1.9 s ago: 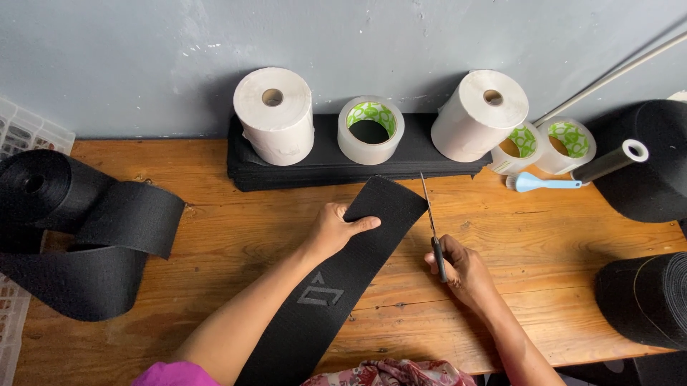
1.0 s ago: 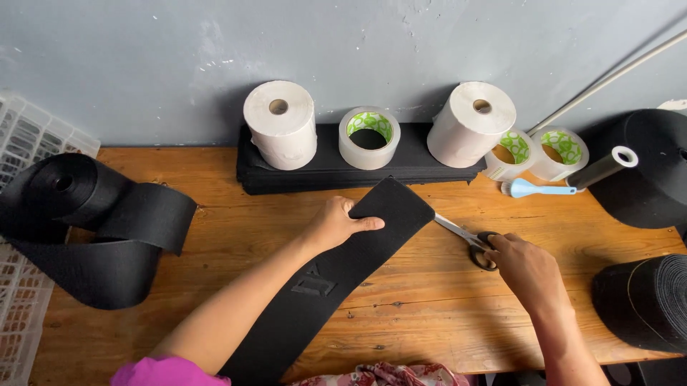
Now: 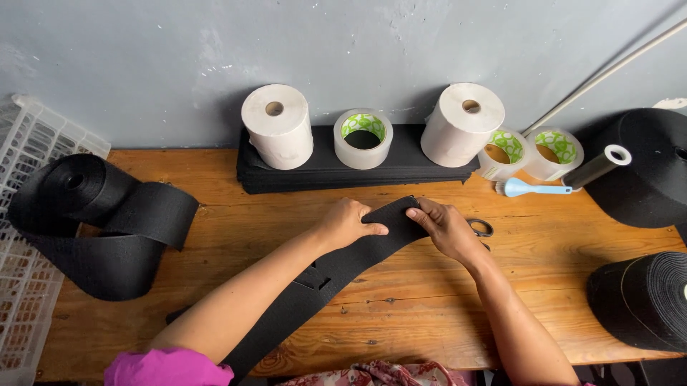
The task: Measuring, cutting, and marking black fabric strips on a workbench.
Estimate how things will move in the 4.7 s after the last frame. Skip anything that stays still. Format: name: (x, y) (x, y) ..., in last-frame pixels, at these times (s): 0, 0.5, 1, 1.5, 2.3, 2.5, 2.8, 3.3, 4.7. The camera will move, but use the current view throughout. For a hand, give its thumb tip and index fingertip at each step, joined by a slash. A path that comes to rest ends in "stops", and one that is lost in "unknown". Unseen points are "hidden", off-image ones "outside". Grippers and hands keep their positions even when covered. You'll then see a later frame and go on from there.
black fabric strip with logo cutout: (317, 284) (316, 285) (328, 268) (338, 240) (315, 246) (312, 246) stops
black-handled scissors: (476, 229) (476, 229) (476, 229) (476, 229) (476, 229) (476, 229) (476, 229) (476, 229) (458, 220)
left hand: (386, 230)/(354, 228) (387, 229)/(354, 229) (330, 259)/(327, 241) (245, 243)/(242, 226) (433, 226)/(430, 219) (431, 227)/(428, 224) (429, 229)/(427, 226) (425, 232)/(423, 225) (424, 235)/(424, 233)
right hand: (414, 211)/(414, 220) (413, 210)/(410, 218) (434, 200)/(435, 214) (462, 216)/(467, 236) (433, 240)/(430, 257) (429, 243)/(425, 259) (428, 245)/(426, 263) (424, 244)/(421, 262) (465, 239)/(464, 228)

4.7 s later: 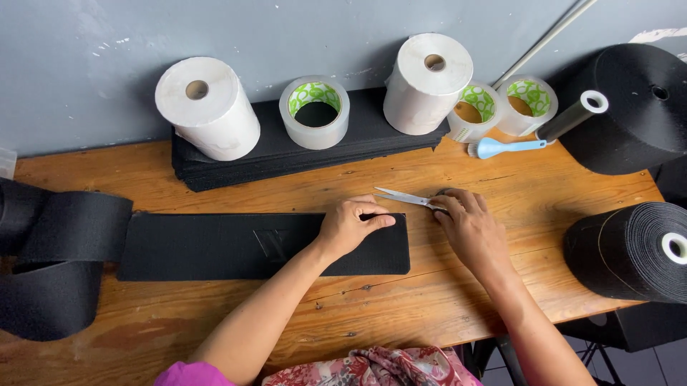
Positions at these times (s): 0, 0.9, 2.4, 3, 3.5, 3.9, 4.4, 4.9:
black-handled scissors: (426, 202) (444, 226) (426, 244) stops
right hand: (438, 215)/(436, 202) (452, 249)/(443, 245) (425, 267)/(436, 269) (421, 271)/(439, 269) (419, 272)/(443, 270) (425, 266)/(446, 270) stops

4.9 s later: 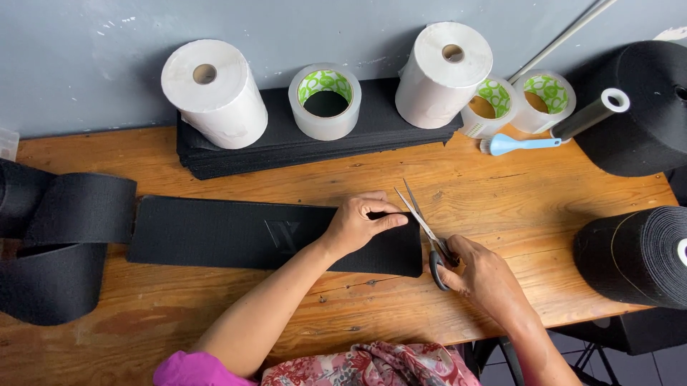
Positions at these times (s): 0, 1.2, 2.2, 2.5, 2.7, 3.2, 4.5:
black-handled scissors: (433, 238) (435, 243) (436, 241) (438, 241) (439, 241) (441, 242) (458, 198)
right hand: (435, 267)/(457, 266) (433, 271)/(449, 271) (444, 268)/(454, 271) (448, 270)/(460, 271) (448, 268)/(463, 271) (452, 270)/(470, 271) (468, 215)/(482, 203)

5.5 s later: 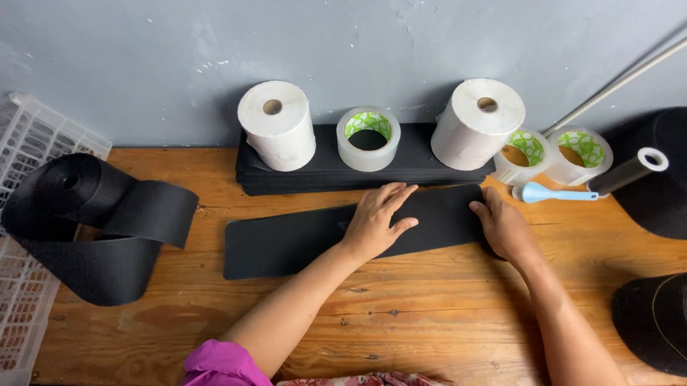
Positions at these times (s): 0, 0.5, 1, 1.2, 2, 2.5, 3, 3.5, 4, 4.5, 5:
black fabric strip with logo cutout: (343, 232) (364, 235) (352, 243) (350, 250) (360, 307) (362, 321) stops
plain black fabric strip: hidden hidden hidden hidden (385, 210) (371, 219) (359, 232) (365, 295) (362, 304) (358, 249) (361, 253)
left hand: (417, 222)/(415, 185) (347, 252)/(341, 211) (307, 250)/(301, 215) (305, 255)/(302, 216) (312, 258)/(313, 241) (297, 231)/(278, 191) (245, 239)/(237, 195) (212, 309)/(249, 285) (312, 342)/(324, 261) (316, 303)/(315, 246) (291, 289)/(284, 226)
right hand: (470, 206)/(478, 206) (476, 205)/(476, 203) (473, 218)/(470, 209) (471, 222)/(470, 216) (498, 190)/(492, 190) (504, 190)/(495, 193) (506, 204)/(497, 204) (545, 252)/(517, 253) (473, 298)/(469, 272) (453, 255)/(465, 234) (451, 272)/(457, 221)

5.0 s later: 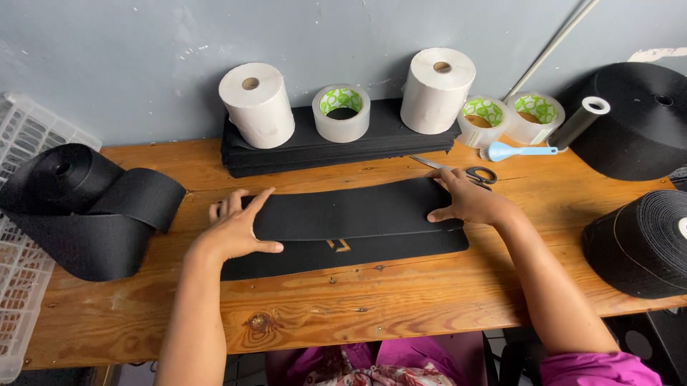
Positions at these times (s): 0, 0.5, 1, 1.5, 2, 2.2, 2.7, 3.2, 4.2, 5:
plain black fabric strip: (343, 212) (339, 207) (344, 213) (342, 212) (339, 217) (332, 221) (338, 224) (340, 221) (339, 218) (332, 216)
light blue brush: (512, 151) (512, 151) (512, 151) (503, 150) (400, 180) (360, 201) (374, 176) (381, 169) (384, 172) (364, 203)
left hand: (279, 250)/(269, 194) (178, 203)/(210, 183) (331, 241)/(329, 208) (325, 243)/(328, 201) (329, 247)/(321, 183) (332, 249)/(321, 181) (332, 255)/(322, 182) (333, 253)/(321, 179) (332, 249)/(320, 179) (321, 243)/(316, 188)
right hand: (428, 221)/(430, 177) (431, 219)/(433, 176) (441, 197)/(446, 166) (509, 159)/(513, 152) (413, 181)/(411, 172) (369, 203)/(370, 193) (381, 183)/(382, 172) (388, 178)/(389, 169) (388, 179)/(388, 171) (370, 201)/(374, 193)

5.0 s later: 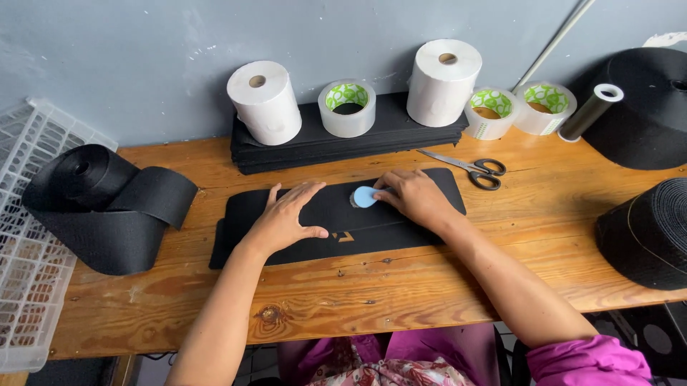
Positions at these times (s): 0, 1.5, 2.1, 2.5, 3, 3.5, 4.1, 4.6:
plain black fabric strip: (340, 209) (330, 204) (313, 206) stops
light blue brush: (371, 195) (403, 176) (403, 179) (413, 178) (430, 175) (415, 207) (442, 174) (451, 173)
left hand: (330, 235)/(324, 182) (313, 234)/(314, 194) (387, 221)/(379, 185) (386, 220)/(376, 186) stops
right hand: (378, 193)/(382, 186) (404, 177)/(414, 174) (406, 178)/(416, 174) (418, 180)/(425, 177) (432, 169)/(441, 168) (419, 199)/(425, 196) (439, 173)/(452, 169) (446, 170)/(460, 167)

